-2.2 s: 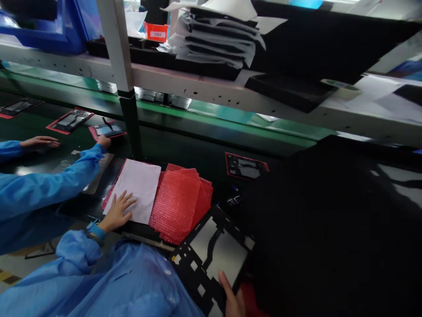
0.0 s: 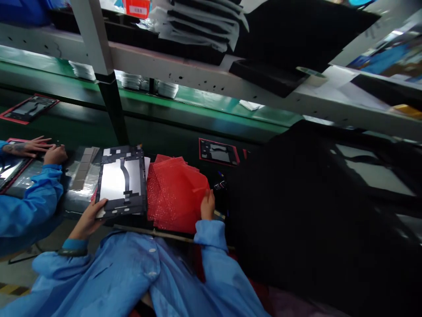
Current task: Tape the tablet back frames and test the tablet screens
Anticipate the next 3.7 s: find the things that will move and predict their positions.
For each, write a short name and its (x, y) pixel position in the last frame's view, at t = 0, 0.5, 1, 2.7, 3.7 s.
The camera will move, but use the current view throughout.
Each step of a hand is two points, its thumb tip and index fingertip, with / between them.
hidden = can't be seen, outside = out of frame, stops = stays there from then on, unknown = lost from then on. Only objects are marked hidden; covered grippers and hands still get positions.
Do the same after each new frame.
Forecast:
black tablet frame with silver back panel and ribbon cable: (123, 182) (149, 185) (168, 183) (184, 175) (169, 190)
red bubble wrap sheet: (181, 194) (194, 194) (208, 194) (167, 194) (171, 195)
left hand: (111, 200)/(109, 196) (139, 196)/(137, 195) (158, 189)/(158, 190) (162, 208)/(162, 195) (159, 194)/(154, 179)

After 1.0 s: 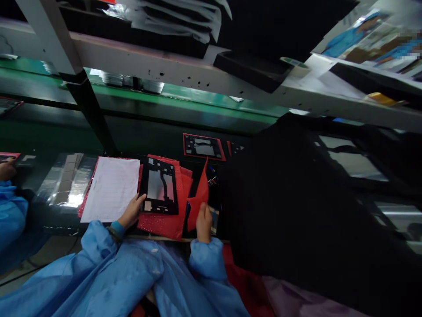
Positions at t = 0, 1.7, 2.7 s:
black tablet frame with silver back panel and ribbon cable: (160, 186) (174, 177) (161, 192)
red bubble wrap sheet: (200, 195) (159, 198) (164, 196)
left hand: (148, 195)/(149, 195) (155, 212)/(154, 199) (151, 198)/(145, 183)
right hand: (204, 204)/(199, 200) (180, 203)/(175, 192) (189, 222)/(193, 213)

